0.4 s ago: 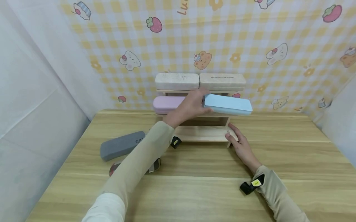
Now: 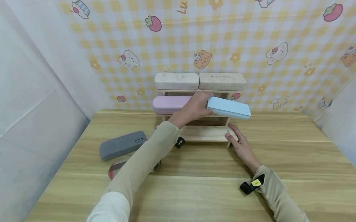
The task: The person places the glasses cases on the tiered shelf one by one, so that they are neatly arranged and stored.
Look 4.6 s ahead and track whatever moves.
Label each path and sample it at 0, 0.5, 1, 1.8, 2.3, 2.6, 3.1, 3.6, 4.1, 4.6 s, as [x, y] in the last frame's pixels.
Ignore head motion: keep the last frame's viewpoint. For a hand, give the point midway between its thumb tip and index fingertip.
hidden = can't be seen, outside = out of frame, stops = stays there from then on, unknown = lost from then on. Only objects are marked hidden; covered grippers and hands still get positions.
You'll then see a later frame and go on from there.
light blue glasses case: [228, 108] [228, 108] [225, 107] [221, 106] stops
left hand: [214, 107] [213, 105] [209, 105] [205, 107] [202, 115] [181, 127] [126, 134] [111, 139] [107, 144] [109, 148]

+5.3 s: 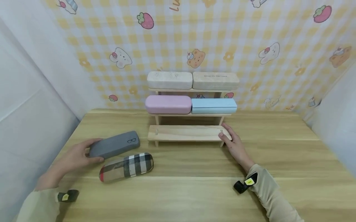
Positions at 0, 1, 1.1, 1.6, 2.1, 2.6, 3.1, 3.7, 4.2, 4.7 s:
gray glasses case: [114, 146] [128, 135] [132, 135] [151, 134] [163, 133] [169, 130] stops
left hand: [100, 150] [112, 138] [116, 137] [136, 135] [148, 133] [155, 129] [156, 128] [150, 131] [130, 135] [109, 168]

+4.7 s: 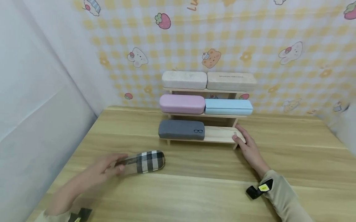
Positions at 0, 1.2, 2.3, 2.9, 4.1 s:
plaid glasses case: [140, 163] [143, 168] [202, 140] [233, 135] hidden
left hand: [124, 163] [134, 168] [189, 140] [219, 134] unknown
right hand: [234, 130] [238, 130] [252, 127] [257, 127] unknown

